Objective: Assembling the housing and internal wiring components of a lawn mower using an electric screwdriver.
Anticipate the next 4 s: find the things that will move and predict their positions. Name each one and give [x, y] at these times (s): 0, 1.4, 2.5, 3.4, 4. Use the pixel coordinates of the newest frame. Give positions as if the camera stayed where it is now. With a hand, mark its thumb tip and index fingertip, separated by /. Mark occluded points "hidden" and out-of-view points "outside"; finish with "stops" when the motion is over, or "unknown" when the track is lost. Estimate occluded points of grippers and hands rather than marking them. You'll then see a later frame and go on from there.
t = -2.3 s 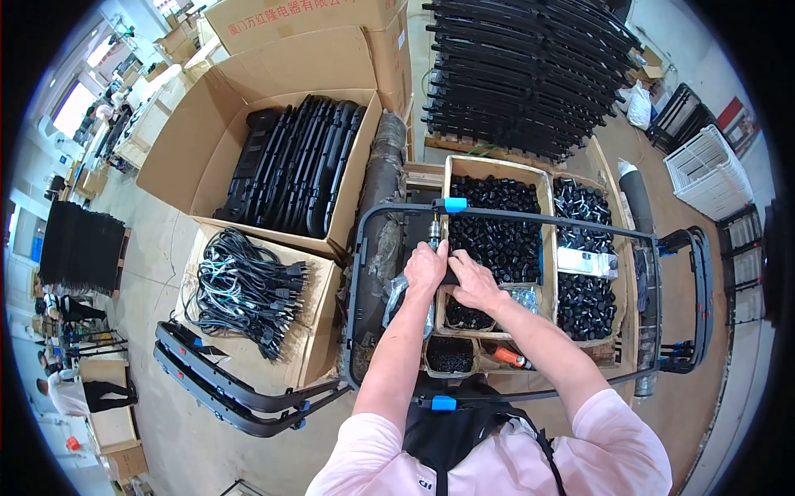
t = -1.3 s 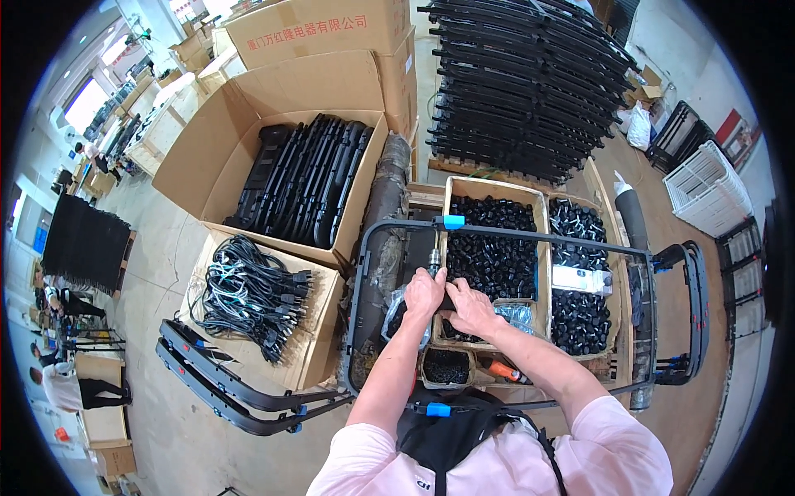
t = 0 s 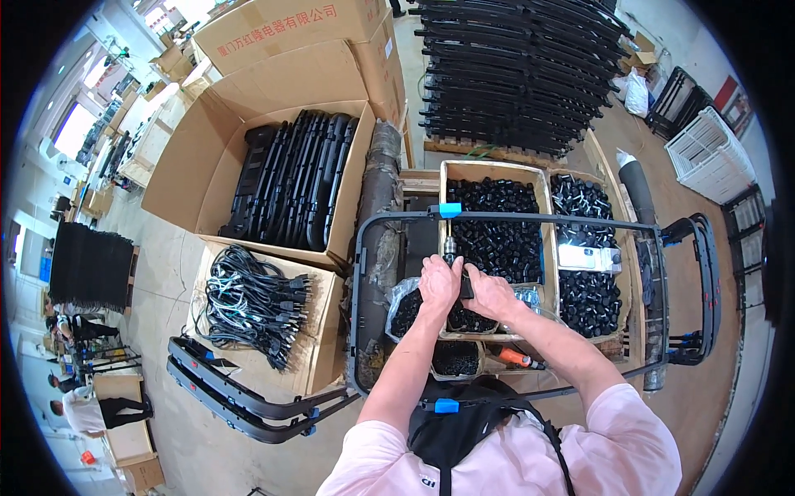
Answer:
black pneumatic drill with metal chuck: [452, 264] [455, 260] [454, 262] [462, 315] [437, 442]
left hand: [460, 260]/[439, 265] [463, 254]/[438, 255] [464, 255]/[437, 257] [468, 306]/[447, 307] [447, 436]/[444, 436]
right hand: [466, 302]/[471, 268] [468, 296]/[471, 254] [466, 298]/[466, 273] [478, 353]/[478, 323] [460, 465]/[457, 445]

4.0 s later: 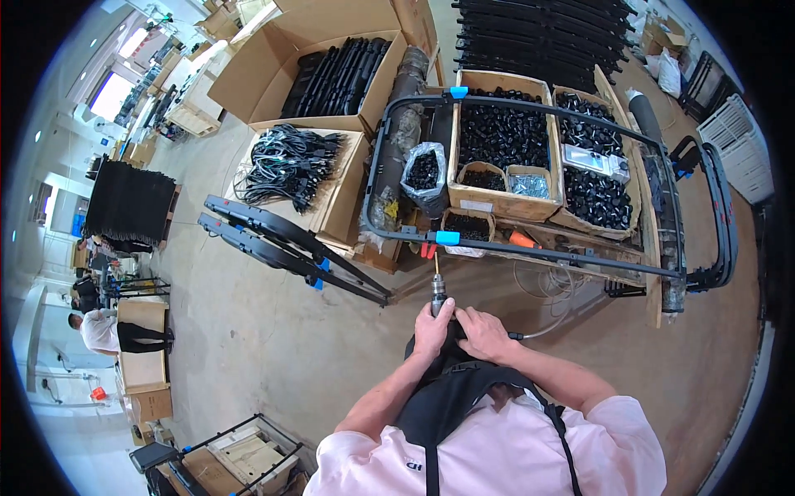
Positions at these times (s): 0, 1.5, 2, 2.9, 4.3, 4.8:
black pneumatic drill with metal chuck: [440, 308] [429, 289] [430, 287] [435, 300] [447, 288] [446, 294]
left hand: [450, 299]/[448, 306] [440, 280]/[434, 289] [441, 278]/[433, 284] [446, 293]/[442, 301] [459, 280]/[448, 285] [459, 287]/[451, 295]
right hand: [462, 343]/[459, 312] [443, 325]/[451, 290] [442, 322]/[444, 302] [446, 336]/[452, 311] [459, 325]/[462, 301] [460, 331]/[462, 311]

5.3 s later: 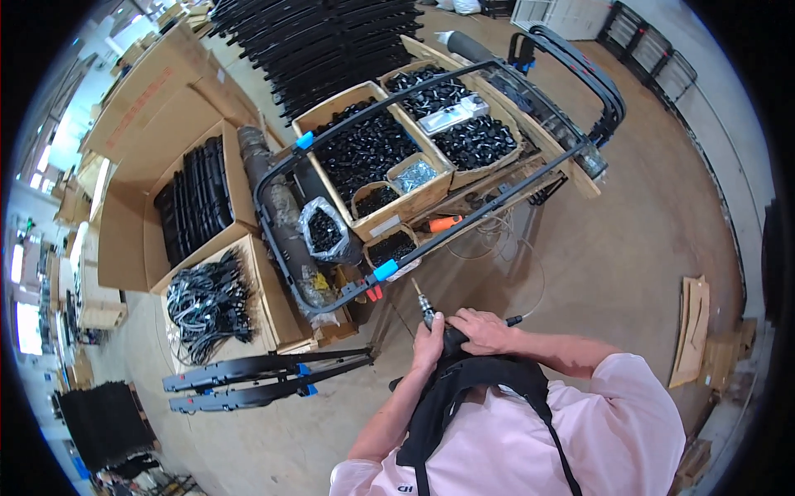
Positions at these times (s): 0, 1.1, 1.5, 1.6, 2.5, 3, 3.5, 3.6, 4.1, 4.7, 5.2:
black pneumatic drill with metal chuck: [439, 326] [518, 190] [527, 174] stops
black round-headed threaded knob: hidden hidden [458, 161] [457, 148] [482, 68] stops
black round-headed threaded knob: hidden hidden hidden [493, 152] [541, 153] [580, 150] [588, 155] [586, 154] [586, 153] [589, 157] [589, 161]
left hand: [436, 314]/[437, 323] [462, 178]/[451, 172] [464, 156]/[458, 157] [463, 143]/[461, 143] [485, 65]/[481, 62] [490, 67]/[489, 63] [484, 64]/[489, 62] [482, 63]/[487, 63] [487, 66]/[486, 64] stops
right hand: [466, 344]/[453, 322] [524, 209]/[525, 191] [526, 186]/[522, 185] [498, 167]/[495, 165] [543, 157]/[537, 153] [579, 156]/[577, 148] [589, 161]/[588, 152] [586, 160]/[587, 152] [584, 152]/[590, 155] [591, 163]/[598, 164] [599, 163]/[599, 162]

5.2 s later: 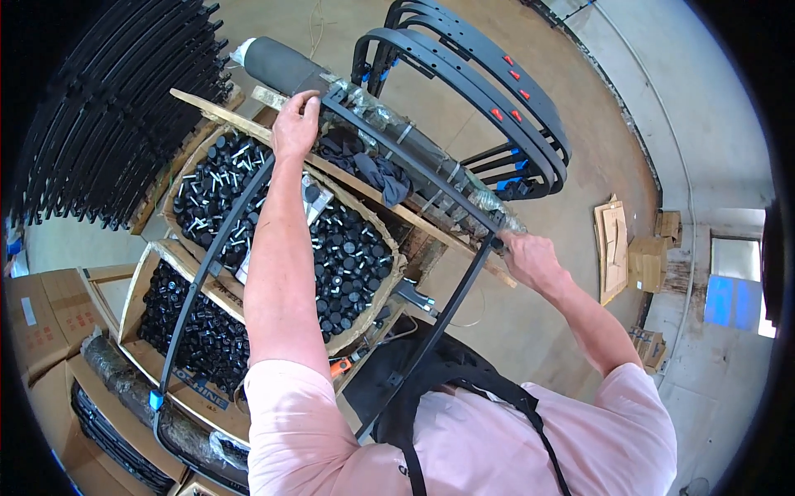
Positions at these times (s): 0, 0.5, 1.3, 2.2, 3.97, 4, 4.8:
left hand: [314, 102]/[312, 94] [316, 105]/[311, 94] [242, 115]/[218, 119] [332, 110]/[310, 108] outside outside outside
right hand: [515, 253]/[513, 246] [496, 244]/[510, 239] [491, 234]/[504, 250] [491, 246]/[506, 242] [476, 221]/[487, 214] [469, 228]/[479, 218] [274, 462]/[270, 442]

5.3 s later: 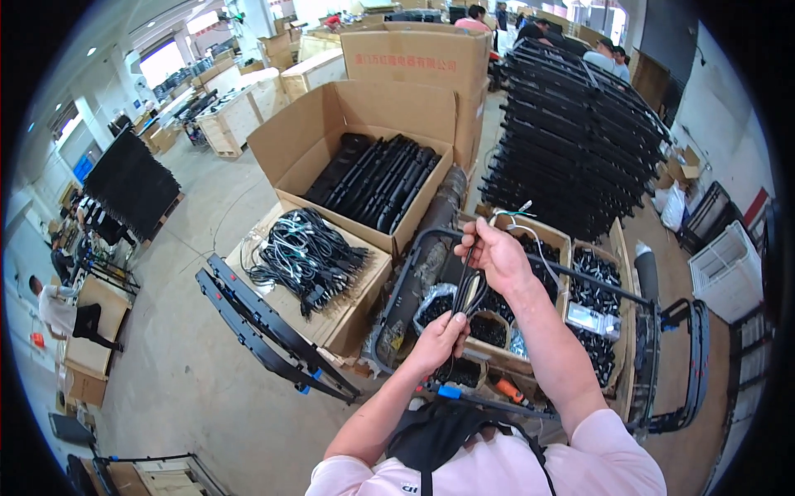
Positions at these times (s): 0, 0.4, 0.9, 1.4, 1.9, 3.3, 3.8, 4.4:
black power cord with wire leads: [467, 291] [491, 324] [497, 352] [521, 319] [465, 420] [402, 405] [410, 401] [402, 400]
left hand: [464, 315]/[467, 331] [481, 321]/[479, 344] [478, 361]/[475, 383] [438, 399]/[429, 384] [425, 404]/[439, 390] [383, 387]/[393, 387] [402, 384]/[409, 387] [402, 382]/[408, 387]
right hand: [483, 218]/[467, 230] [515, 209]/[508, 219] [555, 213]/[550, 220] [534, 282]/[511, 295] [477, 435]/[461, 438] [411, 408]/[407, 421] [420, 404]/[412, 415] [411, 406]/[403, 417]

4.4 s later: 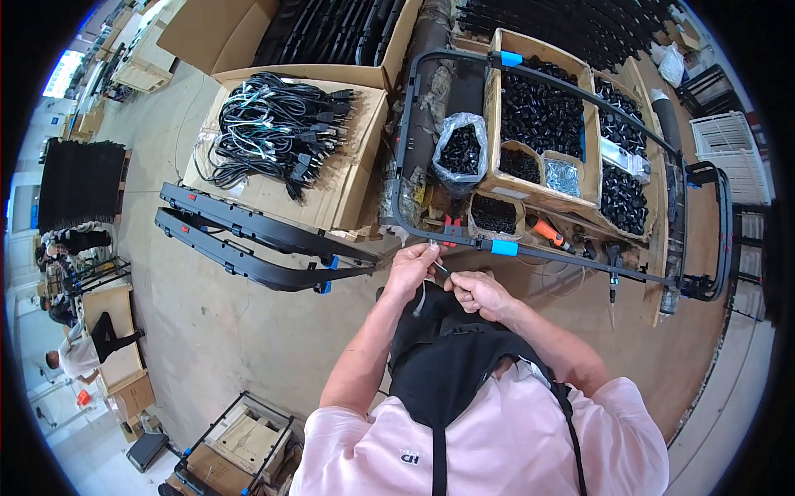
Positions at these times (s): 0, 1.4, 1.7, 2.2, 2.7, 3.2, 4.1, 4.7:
black power cord with wire leads: [442, 269] [437, 256] [436, 273] [427, 262] [424, 258] [427, 240] [421, 206] [423, 207]
left hand: [437, 247]/[444, 251] [408, 271]/[407, 266] [440, 296]/[436, 280] [422, 291]/[422, 286] [413, 287]/[421, 288] [415, 285]/[420, 283] [428, 248]/[433, 252] [428, 246]/[431, 250]
right hand: [454, 274]/[450, 290] [440, 256]/[427, 261] [434, 252]/[422, 255] [433, 276]/[447, 254] [430, 224]/[444, 229] [450, 162]/[441, 174] [415, 165]/[417, 168] [420, 165]/[420, 170]

